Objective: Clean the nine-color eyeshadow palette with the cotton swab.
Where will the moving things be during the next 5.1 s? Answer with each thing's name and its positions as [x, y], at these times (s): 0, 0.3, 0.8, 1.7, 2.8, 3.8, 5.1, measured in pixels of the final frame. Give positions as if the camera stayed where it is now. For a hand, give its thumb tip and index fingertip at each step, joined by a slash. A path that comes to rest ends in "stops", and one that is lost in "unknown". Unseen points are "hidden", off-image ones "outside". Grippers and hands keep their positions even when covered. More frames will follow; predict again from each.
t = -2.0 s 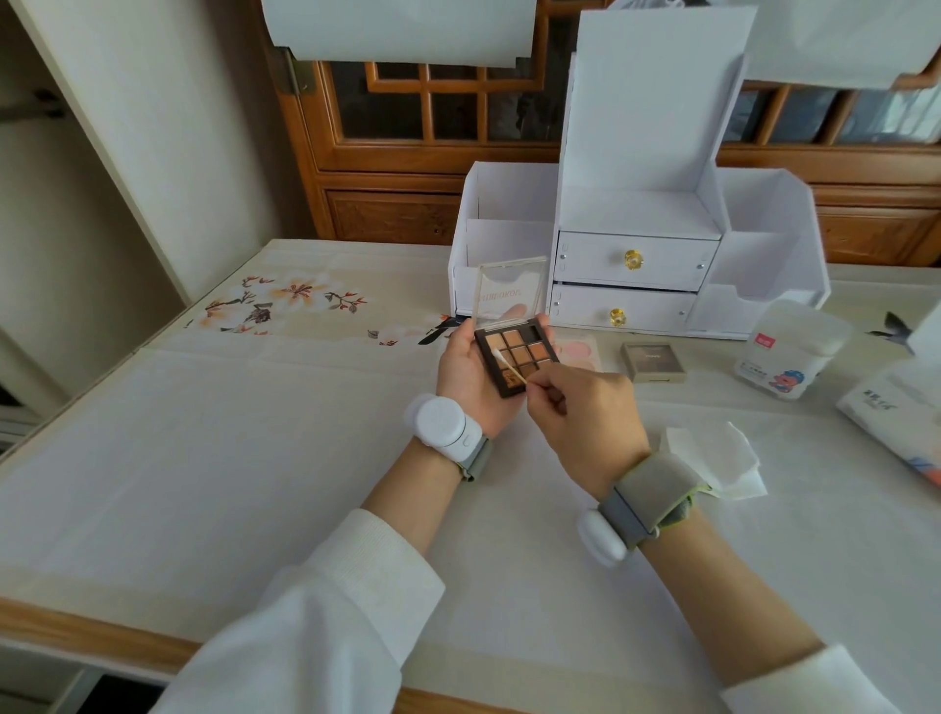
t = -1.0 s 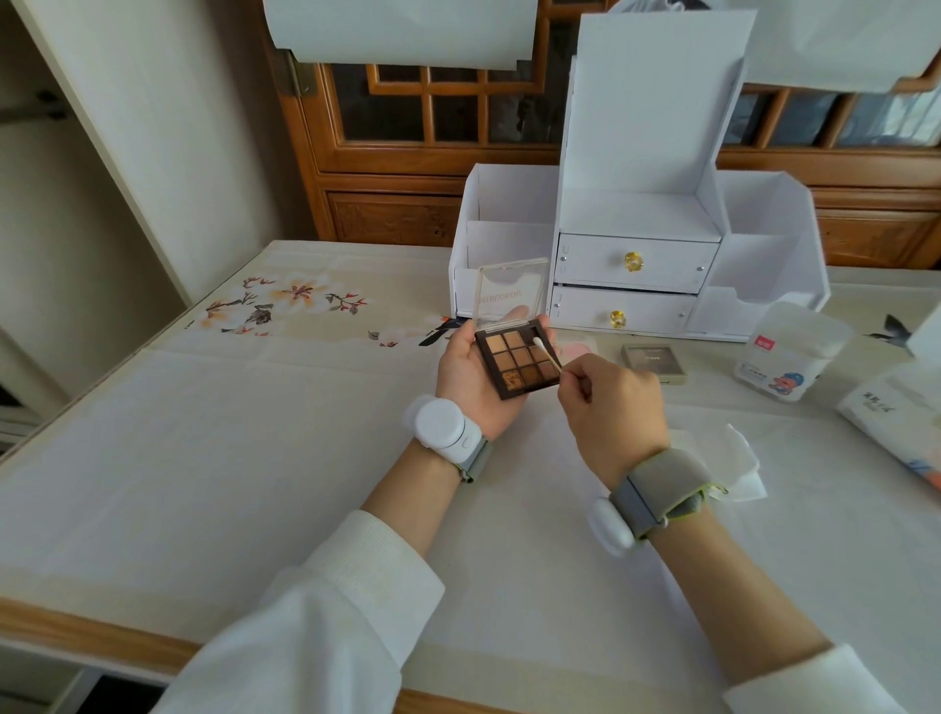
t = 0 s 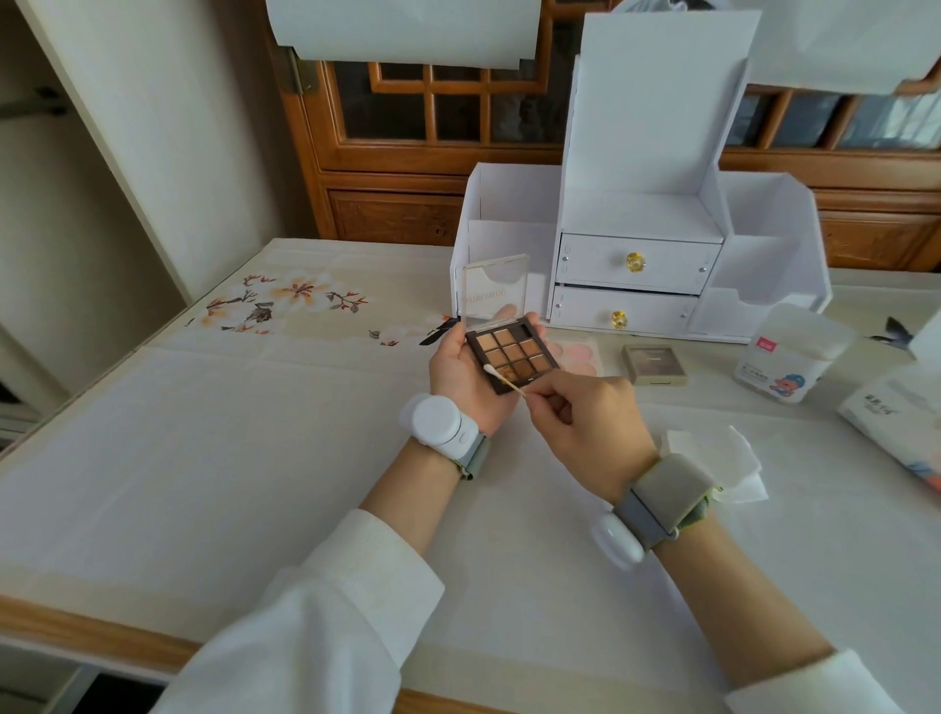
nine-color eyeshadow palette: [512, 355] [509, 354] [509, 355] [509, 356] [555, 411] [549, 406] [547, 405]
cotton swab: [504, 380] [512, 378] [524, 373] [566, 358] [602, 314] [564, 361] [565, 363]
left hand: [478, 321]/[521, 313] [474, 321]/[519, 311] [469, 323]/[521, 314] [473, 323]/[520, 314] [543, 344]/[593, 338] [543, 335]/[591, 326] [542, 336]/[590, 328]
right hand: [535, 396]/[529, 404] [543, 395]/[539, 406] [553, 391]/[550, 403] [600, 374]/[593, 386] [644, 333]/[629, 327] [609, 362]/[589, 357] [607, 371]/[599, 371]

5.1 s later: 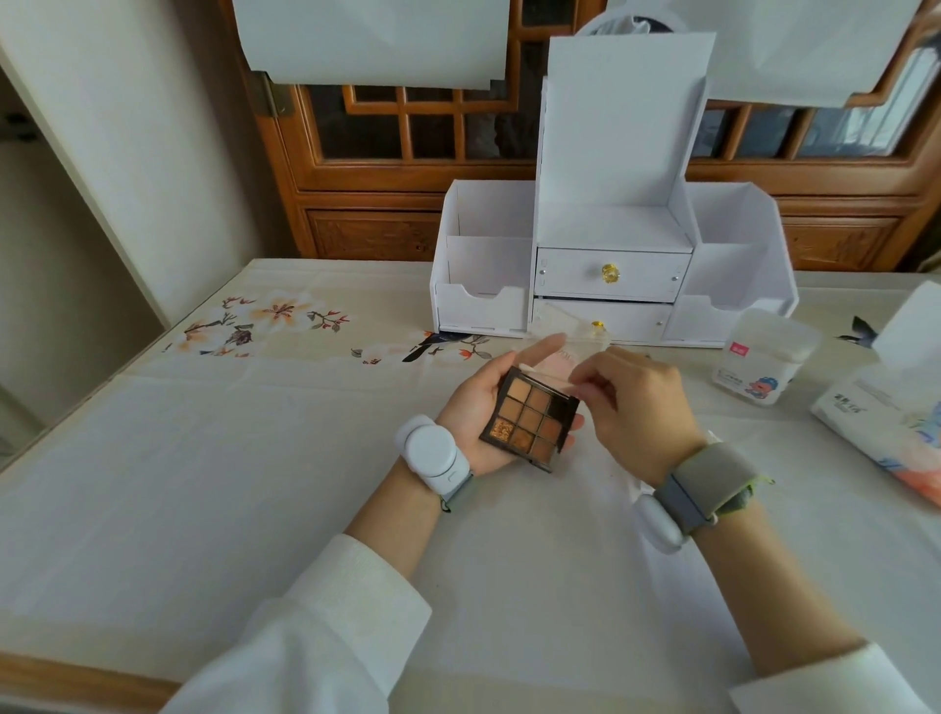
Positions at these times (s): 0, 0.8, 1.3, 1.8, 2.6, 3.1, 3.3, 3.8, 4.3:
cotton swab: [545, 375] [592, 332] [592, 333] [588, 328] [588, 338] [596, 332] [550, 371] [571, 361] [589, 344]
left hand: [521, 350]/[568, 340] [520, 352]/[570, 342] [515, 349]/[564, 337] [515, 346]/[564, 334] [513, 344]/[560, 330] stops
right hand: [587, 383]/[579, 383] [630, 353]/[620, 348] [627, 355]/[618, 348] [623, 354]/[613, 352] [625, 354]/[609, 353] [635, 354]/[622, 354] [595, 374]/[578, 375] [610, 373]/[602, 375] [628, 368]/[617, 371]

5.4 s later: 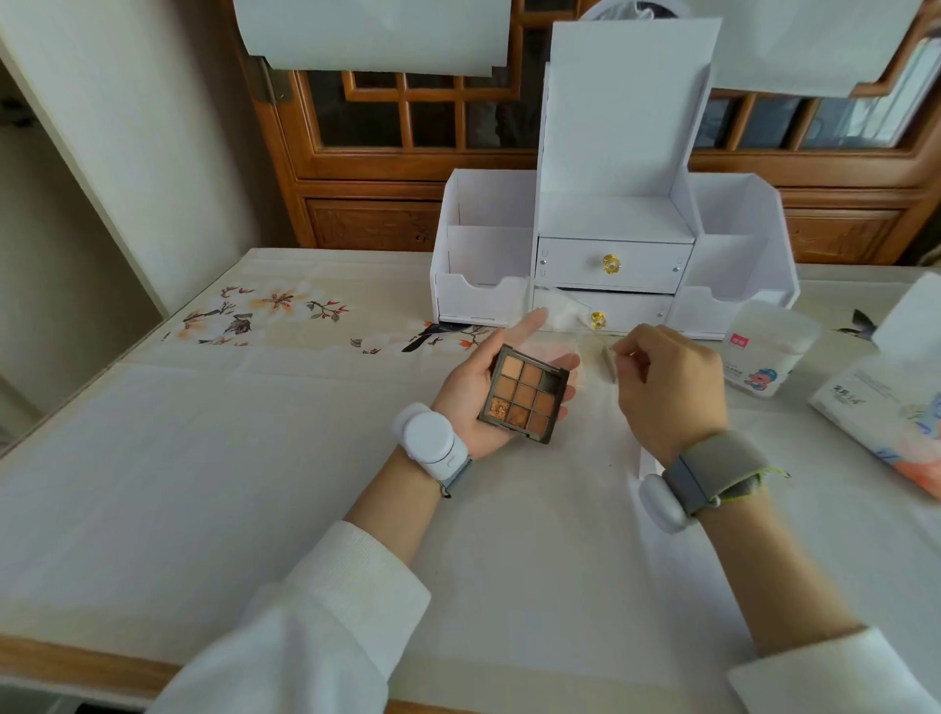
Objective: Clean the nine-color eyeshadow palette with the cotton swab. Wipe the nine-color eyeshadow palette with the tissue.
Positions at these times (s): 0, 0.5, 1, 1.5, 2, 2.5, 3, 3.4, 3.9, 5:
nine-color eyeshadow palette: [523, 393] [541, 415] [536, 410] [519, 395] [516, 393] [495, 399] [470, 449] [471, 479] [486, 509] [484, 484]
cotton swab: [595, 334] [591, 321] [551, 367] [584, 348] [588, 349] [581, 367] [616, 370] [606, 407] stops
folded white tissue: [648, 462] [648, 462] [648, 462] [648, 462] [648, 462] [648, 462] [648, 462] [648, 462] [648, 462] [652, 482]
left hand: [511, 326]/[551, 311] [534, 346]/[581, 339] [524, 341]/[572, 336] [501, 329]/[545, 316] [501, 328]/[542, 318] [480, 336]/[524, 335] [447, 391]/[488, 418] [474, 420]/[479, 447] [529, 461]/[488, 460] [511, 534]/[498, 433]
right hand: [634, 355]/[623, 355] [625, 346]/[614, 347] [589, 372]/[578, 373] [625, 359]/[609, 357] [621, 365]/[608, 361] [616, 377]/[606, 375] [651, 397]/[634, 400] [659, 406]/[656, 430] [676, 435]/[693, 415] [651, 468]/[659, 473]

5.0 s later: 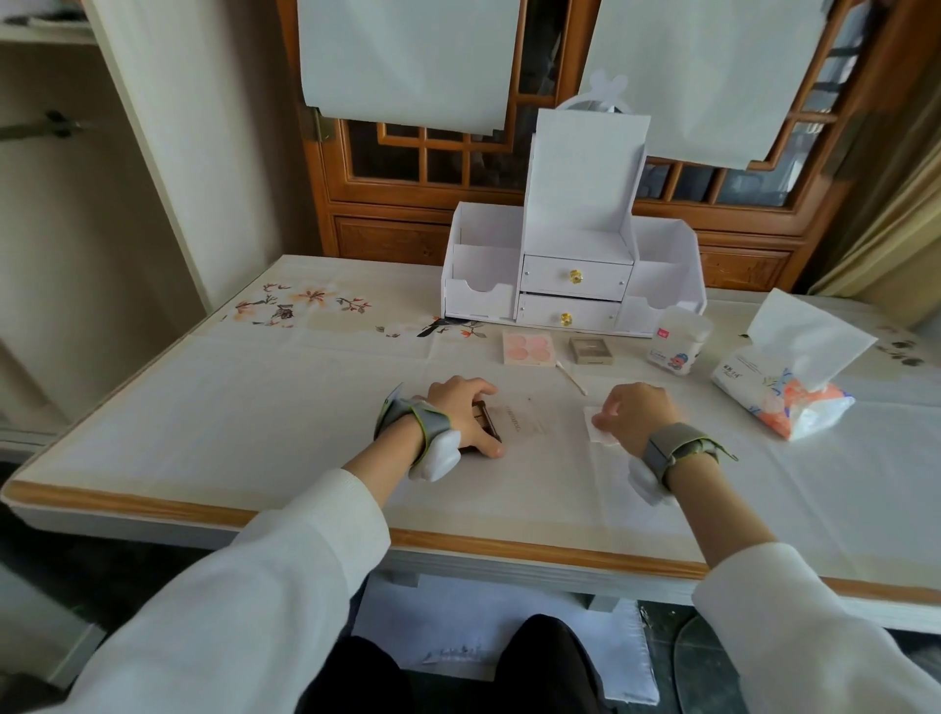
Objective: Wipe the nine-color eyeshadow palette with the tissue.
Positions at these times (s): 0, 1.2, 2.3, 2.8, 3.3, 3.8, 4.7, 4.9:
folded white tissue: [600, 425] [502, 417] [504, 422] [520, 420] [528, 438] [527, 420] [519, 444] [537, 440]
left hand: [503, 451]/[493, 389] [486, 440]/[481, 387] stops
right hand: [598, 414]/[604, 418] [494, 399]/[484, 399] [492, 408]/[484, 408] [515, 404]/[506, 411] [515, 427]/[509, 426] [519, 403]/[512, 406] [504, 430]/[495, 434] [525, 431]/[514, 437]

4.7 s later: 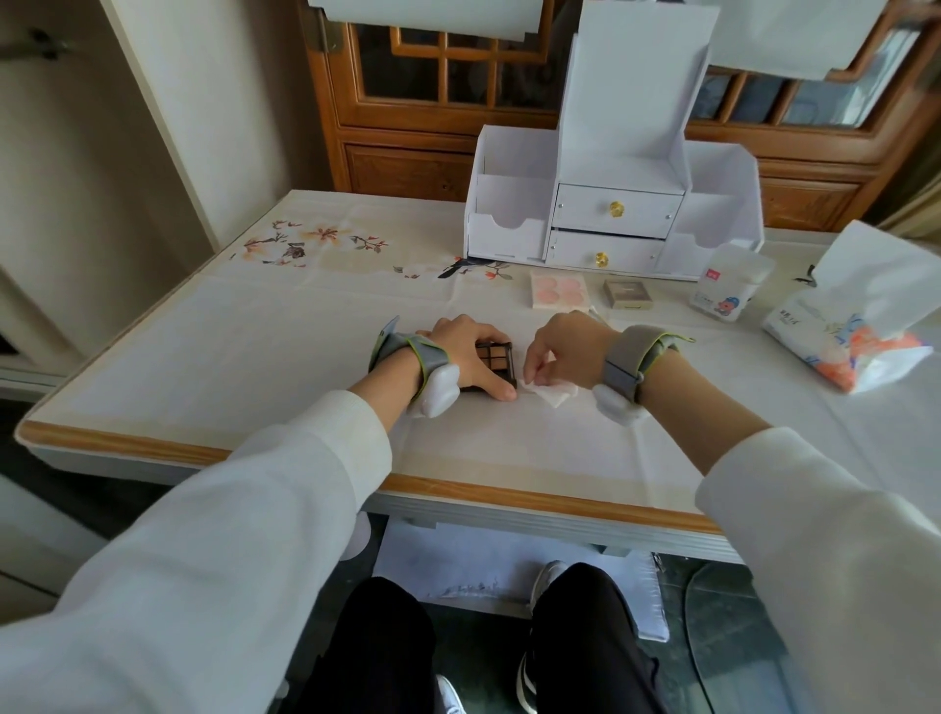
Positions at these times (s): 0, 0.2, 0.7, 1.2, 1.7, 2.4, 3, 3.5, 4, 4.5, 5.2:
nine-color eyeshadow palette: [496, 362] [496, 363] [497, 361] [495, 361] [495, 362] [496, 360] [497, 361] [496, 361] [493, 362] [514, 354] [533, 369]
folded white tissue: [551, 392] [571, 388] [558, 368] [536, 383] [572, 387] [544, 368] [544, 371] [549, 378] [557, 384] [641, 370] [641, 370]
left hand: [517, 390]/[510, 336] [519, 392]/[510, 337] [517, 392]/[510, 337] [516, 390]/[510, 340] [518, 392]/[511, 339] [517, 390]/[512, 337] [519, 392]/[510, 337] [518, 392]/[511, 336] [515, 391]/[507, 337] [537, 382]/[517, 324] [575, 366]/[538, 334]
right hand: [535, 377]/[525, 381] [558, 378]/[546, 384] [561, 348]/[545, 352] [524, 372]/[511, 372] [562, 379]/[549, 382] [537, 351]/[529, 356] [540, 349]/[528, 354] [551, 366]/[538, 372] [553, 363]/[545, 362] [636, 335]/[634, 326] [610, 324]/[595, 334]

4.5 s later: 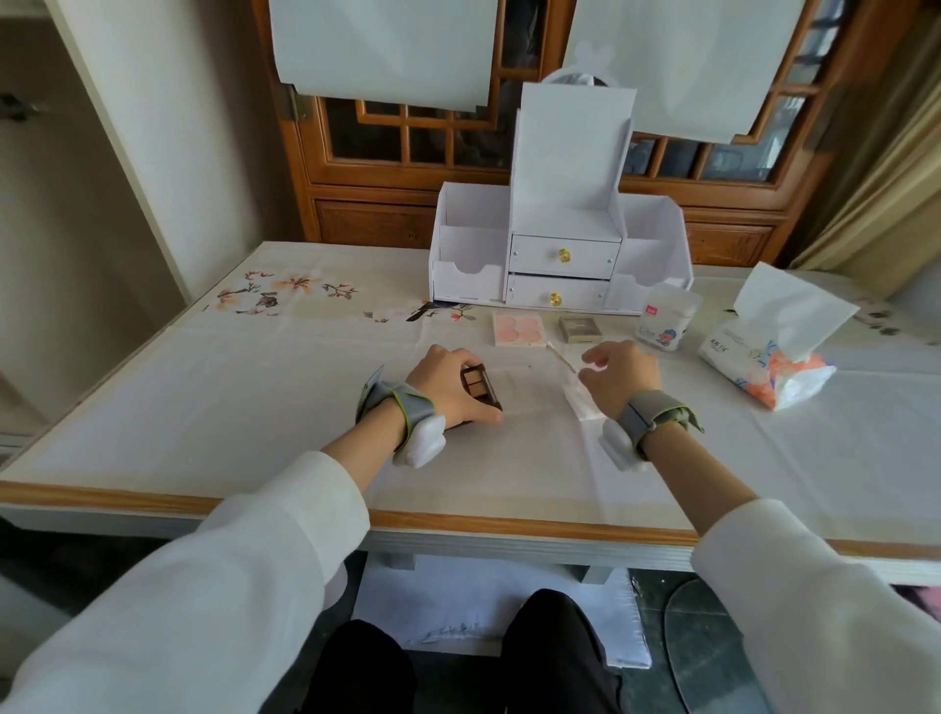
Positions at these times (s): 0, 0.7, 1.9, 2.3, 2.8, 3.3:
nine-color eyeshadow palette: [478, 390] [496, 404] [486, 361] [480, 361] [483, 355] [457, 328]
left hand: [499, 415]/[480, 362] [531, 398]/[498, 371] [473, 330]/[505, 349] [472, 355]/[488, 357] [473, 374]/[473, 362] [443, 345]/[439, 347]
right hand: [587, 367]/[585, 359] [562, 359]/[548, 369] [506, 337]/[487, 343] [497, 362]/[497, 351] [503, 365]/[495, 360] [478, 347]/[479, 344]

